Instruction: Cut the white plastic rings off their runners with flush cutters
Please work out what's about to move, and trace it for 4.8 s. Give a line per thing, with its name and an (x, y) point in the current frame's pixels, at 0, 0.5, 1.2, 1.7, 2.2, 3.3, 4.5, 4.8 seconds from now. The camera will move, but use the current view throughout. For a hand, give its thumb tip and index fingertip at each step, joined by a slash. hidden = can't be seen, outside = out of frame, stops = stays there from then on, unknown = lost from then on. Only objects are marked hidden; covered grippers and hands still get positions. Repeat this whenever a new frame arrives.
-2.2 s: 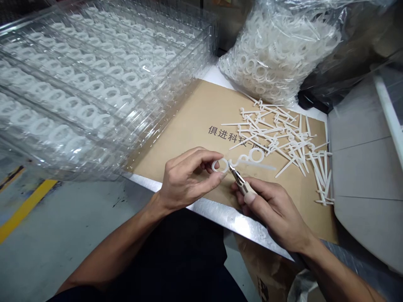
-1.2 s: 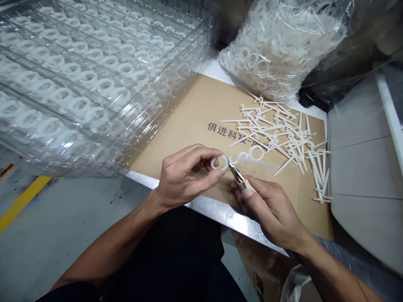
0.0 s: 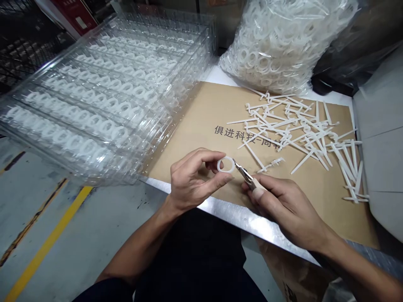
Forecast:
flush cutters with cream handles: (250, 180) (250, 179) (252, 180) (248, 180) (246, 179) (233, 216) (250, 187) (251, 185)
white plastic ring: (278, 161) (278, 161) (278, 161) (278, 161) (278, 161) hidden (218, 164) (221, 165)
white plastic runner: (259, 164) (259, 164) (259, 164) (259, 164) (259, 164) hidden (241, 154) (244, 157)
left hand: (236, 179)/(226, 157) (234, 176)/(226, 159) (238, 176)/(228, 162) (232, 164)/(229, 149) unknown
right hand: (251, 185)/(245, 197) (251, 185)/(244, 196) (252, 187)/(245, 195) (250, 186)/(248, 199) (249, 188)/(256, 205) (242, 226)/(238, 220) (251, 196)/(254, 208) (251, 195)/(254, 207)

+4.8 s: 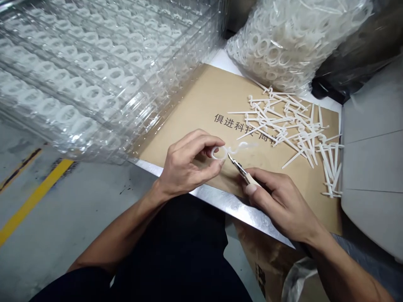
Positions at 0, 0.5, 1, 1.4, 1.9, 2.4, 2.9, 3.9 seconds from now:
white plastic runner: (244, 146) (248, 150) (248, 151) (249, 152) (250, 153) (250, 157) (251, 162) (251, 162)
left hand: (218, 158)/(224, 149) (221, 159)/(226, 150) (221, 159)/(227, 151) (221, 160)/(227, 151) (221, 160)/(228, 152) (223, 160)/(229, 151) (230, 165)/(229, 149) (234, 170)/(228, 148)
right hand: (246, 184)/(247, 195) (246, 183)/(249, 196) (247, 183)/(250, 196) (246, 183)/(248, 196) (246, 182)/(250, 196) (246, 176)/(242, 190) (249, 174)/(240, 182) (248, 176)/(240, 184)

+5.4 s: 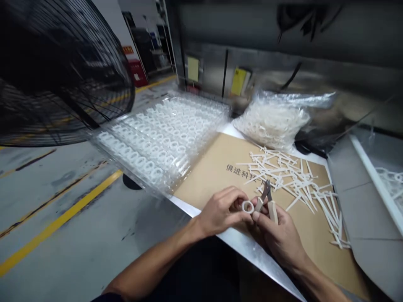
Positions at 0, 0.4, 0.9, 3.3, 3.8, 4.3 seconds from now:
flush cutters with cream handles: (266, 198) (265, 197) (267, 194) (252, 198) (248, 195) (251, 194)
white plastic ring: (247, 207) (247, 205) (244, 200) hidden hidden (48, 145)
left hand: (255, 219)/(246, 204) (255, 220)/(246, 205) (249, 211)/(244, 200) unknown
right hand: (253, 212)/(251, 205) (251, 209)/(248, 201) (253, 200)/(254, 189) (252, 205)/(248, 182) (251, 203)/(248, 188) (250, 200)/(248, 187)

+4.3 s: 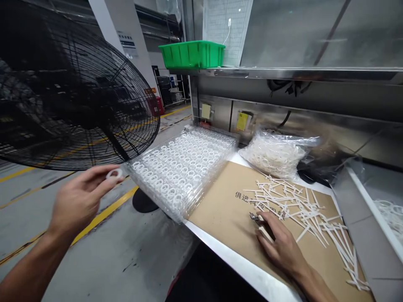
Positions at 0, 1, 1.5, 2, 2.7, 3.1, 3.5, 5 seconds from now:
flush cutters with cream handles: (260, 223) (259, 225) (257, 222) (249, 216) hidden hidden hidden (261, 231)
white plastic ring: (115, 175) (212, 136) hidden hidden hidden hidden hidden hidden
left hand: (117, 178)/(120, 166) (213, 139)/(212, 138) (255, 189)/(256, 184) (314, 206)/(309, 200) outside outside outside (236, 204)/(232, 209)
right hand: (260, 230)/(257, 216) (262, 234)/(258, 216) (260, 230)/(255, 215) (251, 227)/(252, 211) (246, 229)/(256, 237) unknown

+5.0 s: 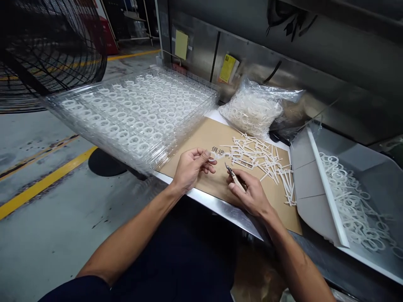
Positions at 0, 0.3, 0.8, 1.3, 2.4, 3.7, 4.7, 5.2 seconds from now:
flush cutters with cream handles: (233, 175) (232, 179) (233, 179) (233, 179) (230, 183) stops
white plastic ring: (213, 156) (218, 160) (219, 162) (219, 163) (216, 169) (216, 170) (214, 170) (213, 172)
white plastic runner with ring: (225, 154) (229, 158) (231, 163) (232, 163) (236, 167) (235, 168) (245, 167) hidden
left hand: (213, 151)/(208, 158) (218, 155)/(212, 162) (219, 157)/(213, 165) (219, 159)/(213, 166) (218, 175)/(215, 165) (217, 176)/(215, 167) (218, 177)/(213, 167) (216, 178)/(211, 168)
right hand: (230, 183)/(228, 175) (229, 185)/(227, 181) (229, 185)/(227, 181) (229, 185)/(227, 181) (227, 188)/(226, 194) (227, 189)/(225, 194) (226, 185)/(228, 198) (227, 184)/(230, 198)

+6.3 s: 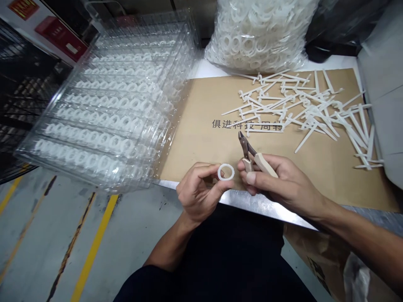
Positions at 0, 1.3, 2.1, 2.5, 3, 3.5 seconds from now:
white plastic ring: (226, 172) (238, 174) stops
left hand: (233, 180)/(221, 169) (238, 180)/(233, 172) stops

